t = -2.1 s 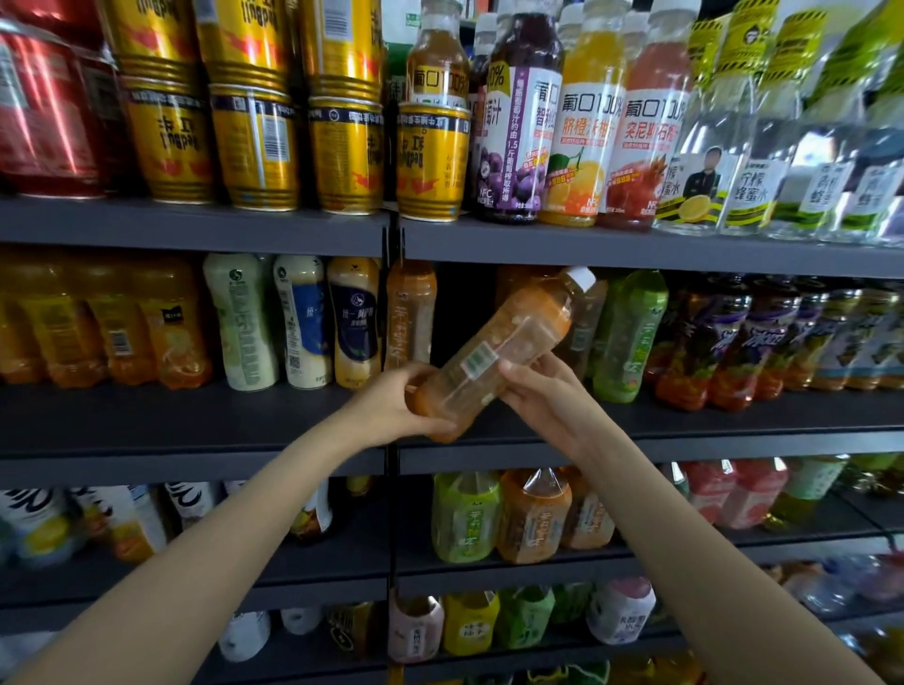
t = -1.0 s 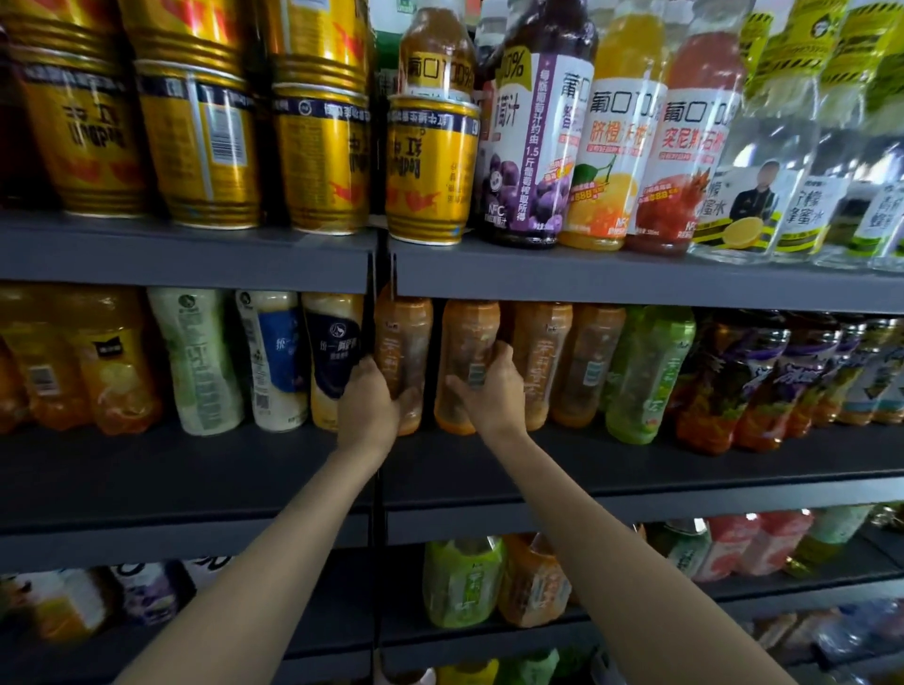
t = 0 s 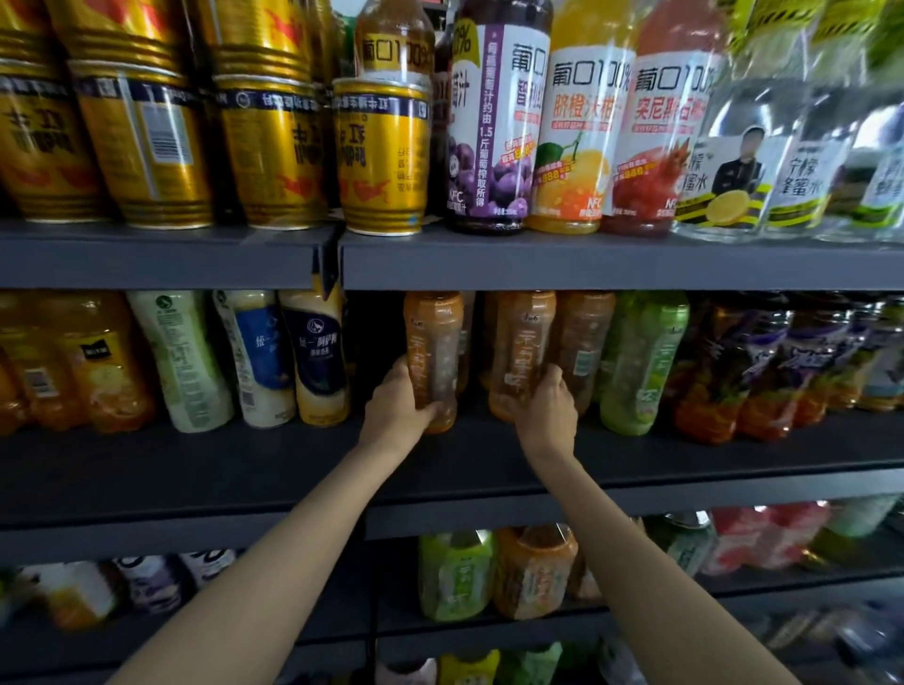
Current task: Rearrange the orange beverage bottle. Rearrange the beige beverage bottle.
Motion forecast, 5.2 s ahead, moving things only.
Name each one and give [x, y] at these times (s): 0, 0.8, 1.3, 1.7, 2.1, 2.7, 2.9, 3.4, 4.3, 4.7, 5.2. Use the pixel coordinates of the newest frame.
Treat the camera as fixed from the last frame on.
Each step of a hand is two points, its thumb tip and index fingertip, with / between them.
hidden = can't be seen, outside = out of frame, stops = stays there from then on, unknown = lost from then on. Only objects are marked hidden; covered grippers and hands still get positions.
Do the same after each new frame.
beige milk tea bottle with navy label: [318, 356] [318, 356] [318, 356] [319, 364] [237, 415] [83, 479] [70, 466] [50, 451] [95, 421] [162, 384] [180, 374]
beige milk tea bottle with navy label: hidden hidden hidden hidden hidden [47, 351] [47, 351] [47, 351] [47, 351] [47, 351] [244, 340]
left hand: [445, 399]/[415, 352] [463, 394]/[428, 356] [239, 409]/[214, 376] [149, 422]/[141, 379] [215, 475]/[230, 402] [91, 500]/[131, 483] [88, 520]/[95, 459] [21, 510]/[27, 409] [129, 477]/[133, 402] [220, 422]/[206, 383] [228, 412]/[213, 376]
right hand: [505, 397]/[543, 373] [515, 384]/[547, 347] [305, 384]/[351, 336] [291, 368]/[342, 349] [199, 430]/[283, 391] [128, 429]/[164, 434] [11, 451]/[136, 434] [132, 403]/[196, 405] [131, 432]/[202, 378] [209, 383]/[262, 351] [318, 350]/[355, 326]

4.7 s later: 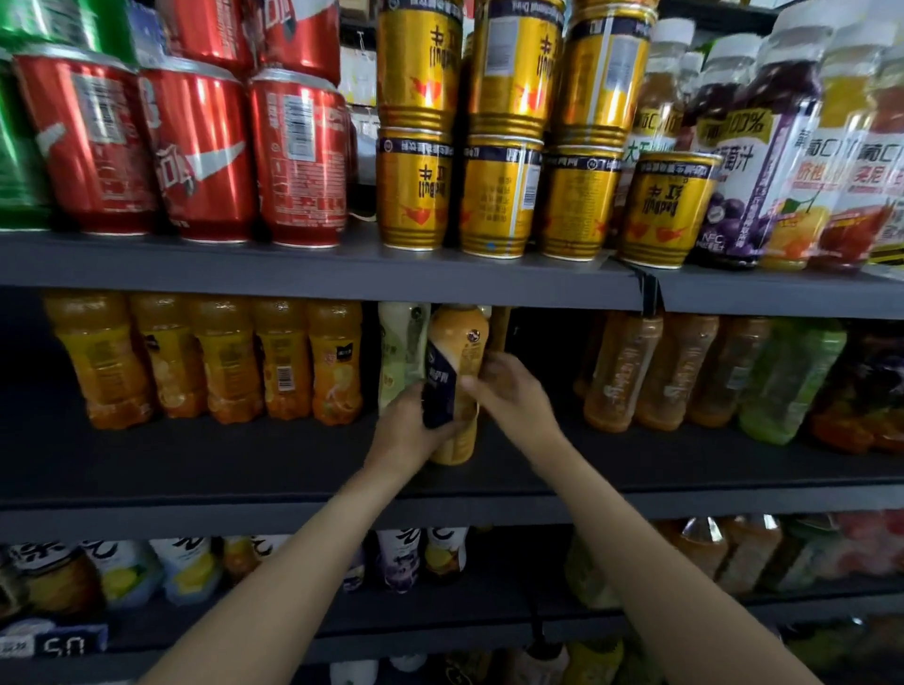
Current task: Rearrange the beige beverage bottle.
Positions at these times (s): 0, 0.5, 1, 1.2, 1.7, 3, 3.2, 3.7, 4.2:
beige milk tea bottle with navy label: [499, 328] [504, 347] [543, 405] [549, 450] [452, 581] [412, 500] [359, 442] [382, 401] [407, 384]
left hand: [465, 416]/[438, 383] [463, 408]/[435, 378] [464, 417]/[441, 374] [497, 455]/[487, 434] [452, 518]/[430, 416] [409, 435]/[400, 400] [407, 416]/[376, 364] [417, 368]/[372, 343] [422, 382]/[368, 361]
right hand: [463, 383]/[487, 358] [494, 359]/[521, 338] [509, 420]/[549, 384] [520, 431]/[539, 403] [494, 441]/[488, 452] [419, 465]/[474, 416] [376, 437]/[423, 387] [493, 398]/[515, 384] [488, 357]/[509, 345]

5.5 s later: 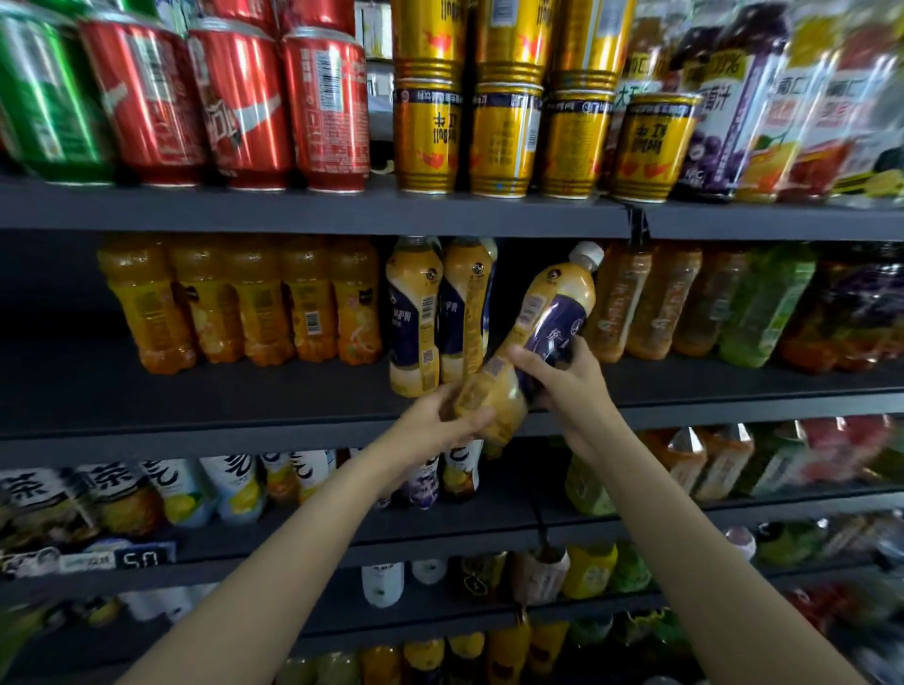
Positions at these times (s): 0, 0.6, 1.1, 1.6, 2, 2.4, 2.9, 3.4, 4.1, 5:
beige milk tea bottle with navy label: [466, 308] [466, 308] [466, 308] [466, 308] [466, 308] [466, 308] [468, 302] [515, 303] [516, 296] hidden
beige milk tea bottle with navy label: [414, 316] [414, 316] [414, 316] [410, 317] [418, 315] [420, 314] [419, 313] [418, 314] [480, 311] [524, 299]
beige milk tea bottle with navy label: [534, 346] [507, 365] [522, 367] [550, 332] [533, 317] [513, 292] [510, 285] hidden hidden hidden
left hand: [502, 412]/[488, 386] [457, 399]/[440, 355] [440, 448]/[447, 370] [412, 362]/[375, 319] [434, 345]/[402, 320] [431, 346]/[396, 326] [429, 347]/[393, 323] [428, 349]/[396, 323] [484, 348]/[458, 319] [480, 332]/[457, 315]
right hand: [509, 351]/[535, 333] [508, 351]/[506, 352] [495, 360]/[503, 362] [528, 358]/[560, 331] [515, 359]/[547, 327] [507, 336]/[525, 323] [448, 356]/[471, 332] [495, 352]/[525, 344] [501, 366]/[521, 335] [501, 341]/[525, 323]

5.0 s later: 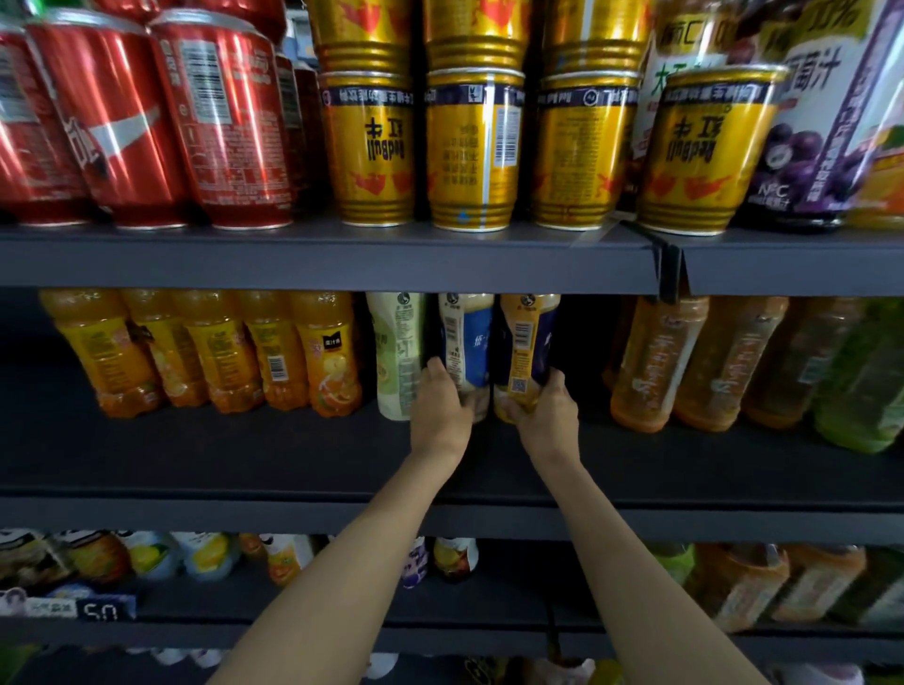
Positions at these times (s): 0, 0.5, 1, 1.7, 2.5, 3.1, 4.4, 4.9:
beige milk tea bottle with navy label: [524, 353] [347, 370] stops
white drink bottle with blue label: [468, 350] [412, 402] [200, 459] [179, 536] [248, 523] [228, 535] [315, 372] [320, 370]
white drink bottle with blue label: hidden hidden hidden [356, 340] [356, 340] [356, 340] [454, 334] [467, 324]
left hand: [476, 385]/[449, 362] [447, 448]/[419, 398] [268, 491]/[275, 456] [228, 521]/[271, 507] [257, 531]/[267, 467] [284, 563]/[304, 467] [358, 419]/[338, 354] [362, 415]/[334, 354]
right hand: [503, 397]/[537, 374] [403, 399]/[457, 363] [315, 395]/[343, 393] [302, 459]/[333, 440] [356, 441]/[373, 446] [309, 529]/[337, 463] [439, 370]/[476, 352] [457, 366]/[484, 344]

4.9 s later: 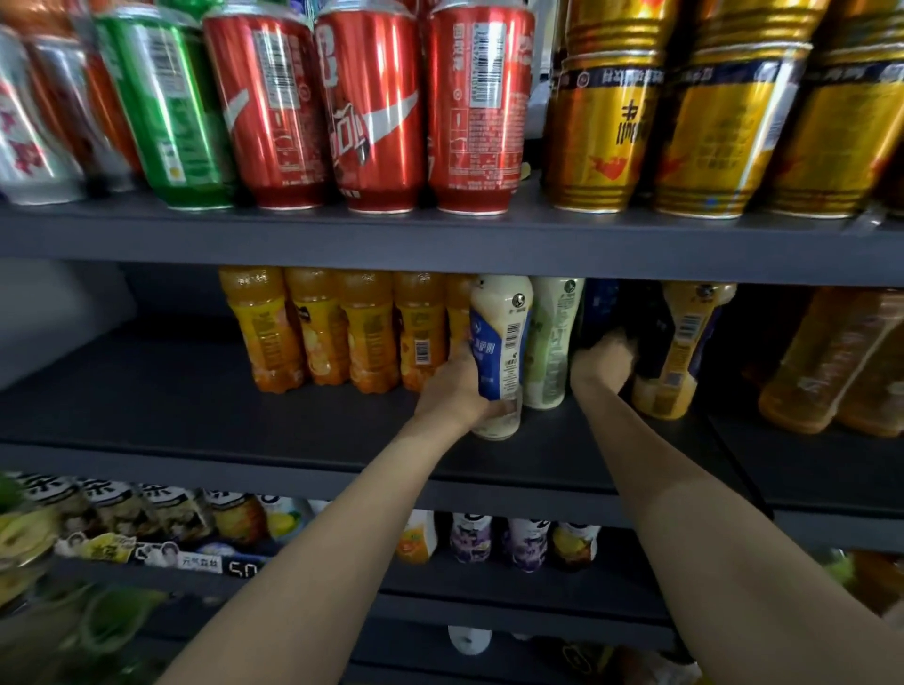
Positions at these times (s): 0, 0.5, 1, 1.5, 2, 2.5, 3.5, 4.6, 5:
white drink bottle with blue label: [499, 354] [496, 354] [491, 358] [465, 374] [465, 374] [465, 374] [493, 360] [500, 352] [600, 359]
white drink bottle with blue label: [600, 314] [609, 342] [636, 368] [588, 414] [586, 449] [594, 462] [681, 393] [599, 320] hidden
left hand: [519, 401]/[482, 339] [519, 402]/[488, 341] [487, 395]/[468, 356] [527, 486]/[518, 453] [473, 470]/[498, 478] [501, 539]/[484, 432] [480, 416]/[460, 377] [503, 395]/[483, 362] [594, 404]/[573, 367]
right hand: [590, 356]/[614, 335] [585, 372]/[625, 363] [600, 385]/[651, 366] [585, 421]/[584, 400] [590, 416]/[585, 406] [575, 427]/[579, 424] [656, 410]/[702, 386] [602, 364]/[607, 352] [579, 427]/[607, 379]

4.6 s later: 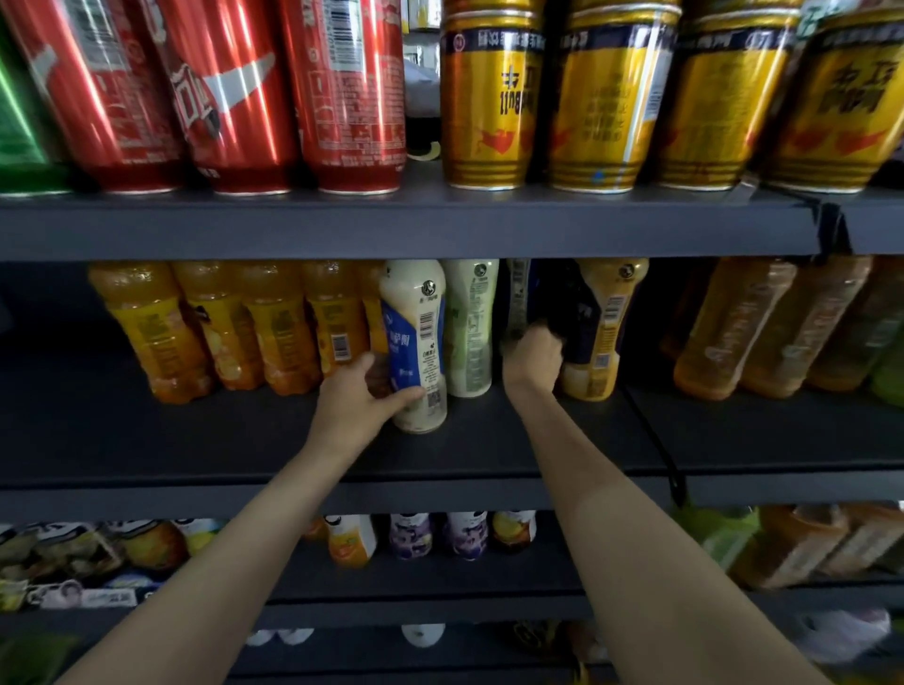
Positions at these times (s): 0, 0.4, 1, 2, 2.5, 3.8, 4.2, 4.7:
white drink bottle with blue label: [414, 343] [516, 343] [535, 325] [509, 324] stops
pale green drink bottle: [469, 326] [469, 326] [467, 324] [429, 382] [389, 464] [250, 485] [278, 407] [301, 352]
left hand: [423, 388]/[403, 354] [515, 390]/[495, 353] [481, 347]/[451, 322] [424, 447]/[402, 392] [402, 494]/[371, 435] [318, 532]/[309, 432] [339, 436]/[325, 372] [345, 368]/[318, 341]
right hand: [528, 347]/[533, 335] [504, 413]/[530, 362] [513, 375]/[555, 356] [423, 384]/[449, 350] [412, 406]/[430, 406] [284, 509]/[321, 415] [303, 437]/[330, 365] [431, 325]/[493, 303]

